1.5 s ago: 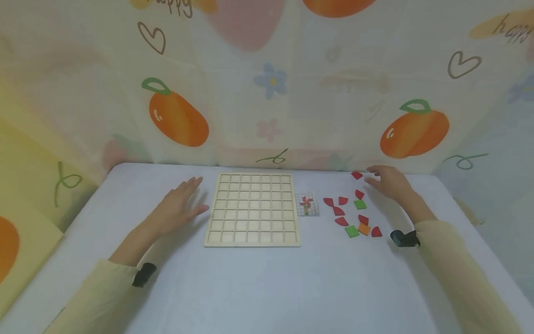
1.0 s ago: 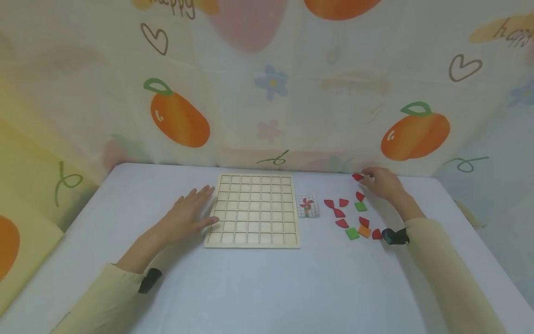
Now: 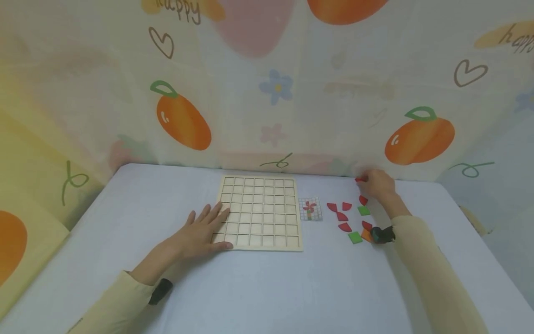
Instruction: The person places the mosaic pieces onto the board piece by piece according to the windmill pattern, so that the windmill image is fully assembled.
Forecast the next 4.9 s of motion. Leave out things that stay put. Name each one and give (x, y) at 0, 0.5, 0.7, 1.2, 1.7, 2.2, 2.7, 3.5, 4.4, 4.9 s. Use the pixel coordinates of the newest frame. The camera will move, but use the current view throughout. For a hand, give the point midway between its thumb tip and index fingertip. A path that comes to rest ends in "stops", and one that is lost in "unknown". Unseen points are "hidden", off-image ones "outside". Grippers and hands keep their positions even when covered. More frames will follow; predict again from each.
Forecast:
red quarter-circle mosaic piece: (360, 180) (360, 182) (360, 183) (357, 180) (338, 179) (325, 179) (307, 181) (283, 184) (261, 188) (258, 190)
right hand: (354, 183) (355, 181) (355, 181) (352, 178) (332, 178) (321, 176) (301, 179) (279, 180) (257, 185) (253, 185)

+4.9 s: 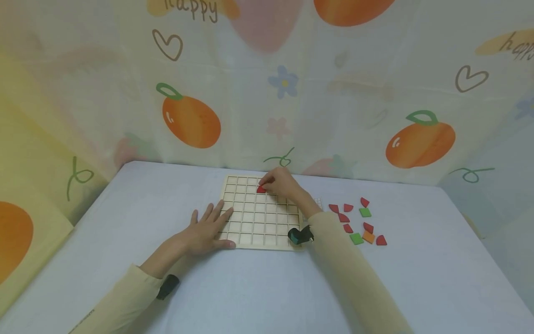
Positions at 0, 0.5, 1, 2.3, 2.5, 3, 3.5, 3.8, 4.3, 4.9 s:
right hand: (256, 185) (258, 187) (269, 180) (323, 184) (328, 186) (343, 190) (357, 196) stops

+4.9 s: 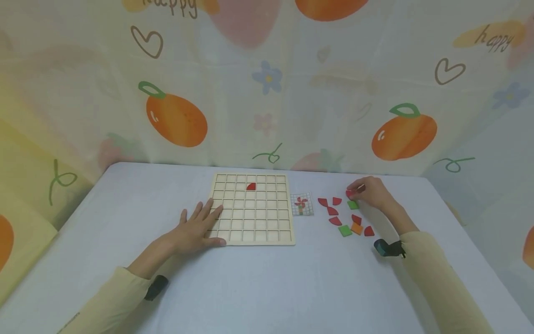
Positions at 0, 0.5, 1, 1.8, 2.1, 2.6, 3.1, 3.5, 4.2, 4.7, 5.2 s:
red quarter-circle mosaic piece: (350, 194) (344, 190) (331, 187) (303, 184) (291, 185) (280, 187) (264, 187) (252, 192) stops
right hand: (343, 193) (337, 187) (324, 185) (296, 182) (285, 182) (274, 184) (258, 186) (247, 190) stops

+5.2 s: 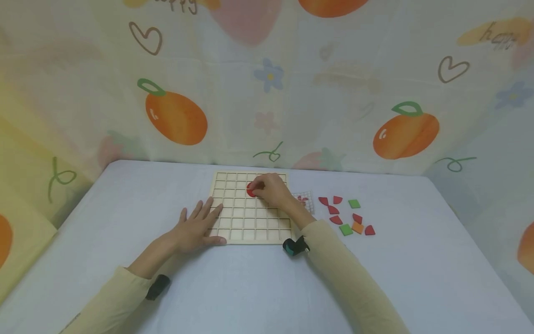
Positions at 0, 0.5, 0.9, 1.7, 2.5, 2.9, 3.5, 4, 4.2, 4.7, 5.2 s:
red quarter-circle mosaic piece: (334, 210) (334, 210) (334, 210) (334, 210) (334, 210) (334, 210) (334, 210) (331, 209) (331, 207) (322, 194) (306, 192)
right hand: (247, 191) (254, 187) (267, 188) (295, 191) (322, 202) (323, 207) (323, 208) (323, 208) (322, 207) (314, 195) (301, 192)

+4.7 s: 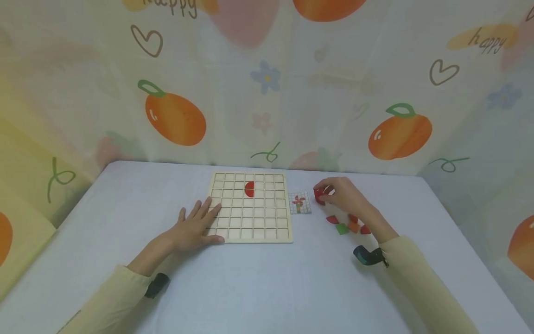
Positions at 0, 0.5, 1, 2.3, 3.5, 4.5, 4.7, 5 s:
red quarter-circle mosaic piece: (319, 193) (303, 191) (291, 189) (261, 194) stops
right hand: (311, 194) (298, 192) (286, 188) (256, 188) (257, 190) (288, 186) (298, 188) (307, 192)

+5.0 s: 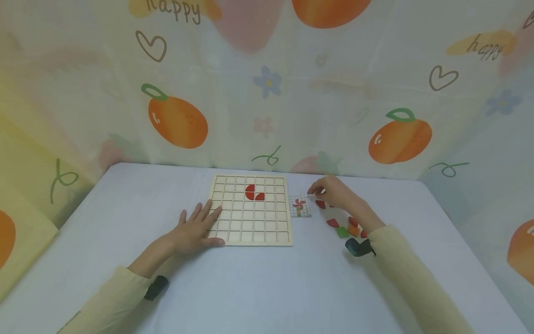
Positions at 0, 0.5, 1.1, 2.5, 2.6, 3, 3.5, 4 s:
red quarter-circle mosaic piece: (334, 203) (334, 203) (333, 204) (316, 187) (310, 187) (296, 189) (282, 192) (272, 194)
right hand: (308, 195) (327, 197) (330, 204) (310, 186) (306, 186) (291, 188) (277, 190) (267, 192)

